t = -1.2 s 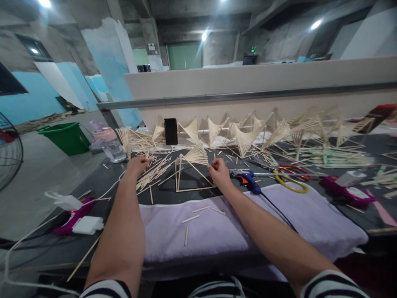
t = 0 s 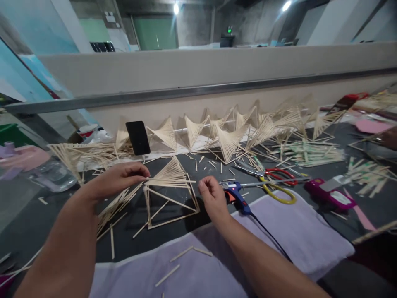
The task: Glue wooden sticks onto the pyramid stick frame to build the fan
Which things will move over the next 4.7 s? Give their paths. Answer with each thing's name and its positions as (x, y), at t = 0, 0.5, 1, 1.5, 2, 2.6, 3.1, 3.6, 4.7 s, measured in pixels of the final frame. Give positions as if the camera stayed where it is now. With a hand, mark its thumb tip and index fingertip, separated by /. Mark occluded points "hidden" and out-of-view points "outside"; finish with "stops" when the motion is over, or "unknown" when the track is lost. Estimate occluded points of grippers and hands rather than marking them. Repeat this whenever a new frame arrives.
long wooden stick: (171, 181) (173, 184) (173, 183) (168, 188) (172, 188) (171, 185) (167, 194) (169, 182) (171, 184)
left hand: (146, 179)/(148, 178) (151, 179)/(154, 182) (147, 177)/(149, 181) (134, 182)/(138, 185) (140, 185)/(143, 187) (147, 182)/(144, 187) unknown
right hand: (201, 183)/(200, 187) (197, 185)/(196, 187) (198, 186)/(197, 189) (196, 192)/(198, 195) (196, 191)/(198, 194) (194, 186)/(197, 189) (196, 189)/(194, 186) (198, 184)/(200, 179) (199, 184)/(193, 186)

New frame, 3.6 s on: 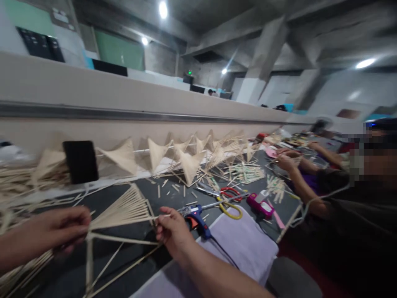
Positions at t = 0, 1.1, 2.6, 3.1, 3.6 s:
long wooden stick: (123, 222) (126, 224) (120, 233) stops
right hand: (159, 218)/(162, 211) (161, 217)/(153, 221) (152, 232)/(148, 239) (149, 242)/(145, 245) (150, 242)/(148, 245)

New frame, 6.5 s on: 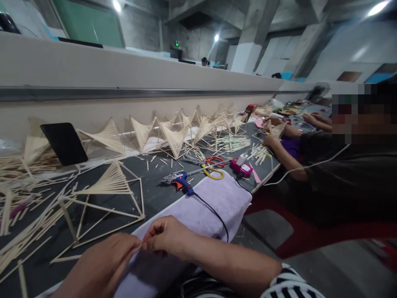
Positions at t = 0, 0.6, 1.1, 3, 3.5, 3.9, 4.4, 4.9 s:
long wooden stick: (133, 251) (127, 248) (118, 258) hidden (89, 238) (87, 243) (61, 253) (74, 249)
red and yellow scissors: (208, 166) (208, 165) (211, 157) hidden (200, 275) (193, 278) (173, 243) (144, 247)
left hand: (137, 251)/(140, 255) (129, 252)/(136, 246) (121, 253)/(131, 247) (102, 243)/(108, 242) (94, 237)/(100, 235) (97, 240)/(101, 238) (72, 247)/(78, 245) (84, 245)/(88, 236)
right hand: (139, 253)/(143, 249) (206, 159)/(207, 157) (208, 149)/(209, 147) unknown

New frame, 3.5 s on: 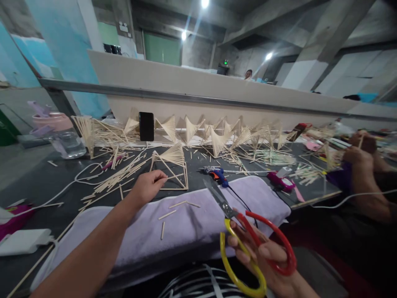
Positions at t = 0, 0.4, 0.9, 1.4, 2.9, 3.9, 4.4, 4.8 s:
long wooden stick: (163, 180) (164, 180) (159, 175) (161, 178) (167, 182) (171, 185) (172, 182) (175, 185)
red and yellow scissors: (239, 228) (231, 230) (219, 200) (195, 198) (190, 200) (192, 201) (197, 200) (204, 203)
left hand: (166, 179)/(167, 181) (170, 180)/(170, 182) (166, 174)/(165, 176) (167, 177)/(167, 175) (174, 181)/(172, 187) (176, 184)/(173, 189) stops
right hand: (263, 254)/(238, 224) (242, 245)/(221, 227) (216, 212)/(210, 186) (191, 206)/(193, 189) (183, 200)/(187, 190) (184, 206)/(189, 196) (190, 205)/(193, 195) (197, 203)/(194, 209)

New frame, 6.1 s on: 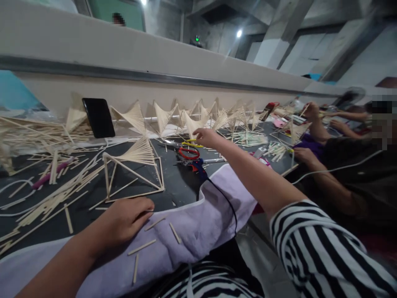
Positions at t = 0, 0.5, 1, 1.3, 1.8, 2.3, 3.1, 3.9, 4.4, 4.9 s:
long wooden stick: hidden hidden hidden hidden (150, 177) (135, 162) (135, 163) (135, 162) (137, 160) (140, 159)
lavender towel: (174, 236) (178, 230) (172, 220) (190, 208) stops
left hand: (153, 215)/(153, 220) (123, 227)/(124, 224) (119, 214)/(123, 209) (114, 182)/(121, 186) (139, 178)/(146, 173) (107, 148)/(108, 150) (112, 158)/(111, 157) unknown
right hand: (196, 142)/(195, 136) (229, 174)/(226, 172) (237, 167)/(233, 165) (210, 152)/(203, 149) (159, 177)/(160, 181) (158, 170)/(159, 175) stops

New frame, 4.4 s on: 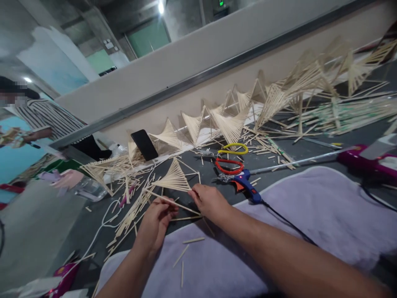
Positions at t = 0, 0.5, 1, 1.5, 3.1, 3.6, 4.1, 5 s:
blue hot glue gun: (243, 180) (243, 180) (243, 180) (243, 183) (224, 174) (221, 185) (222, 180) hidden
left hand: (172, 204)/(171, 201) (182, 189)/(180, 188) (180, 188)/(179, 190) (180, 189)/(179, 190) (184, 190)/(184, 191) (183, 190)/(183, 189) (184, 192)/(185, 192) (176, 202)/(178, 197)
right hand: (191, 192)/(194, 196) (192, 192)/(193, 195) (233, 167)/(238, 173) (245, 186)/(251, 188) (214, 190)/(213, 189) (214, 196)/(212, 192) (215, 193)/(215, 195) unknown

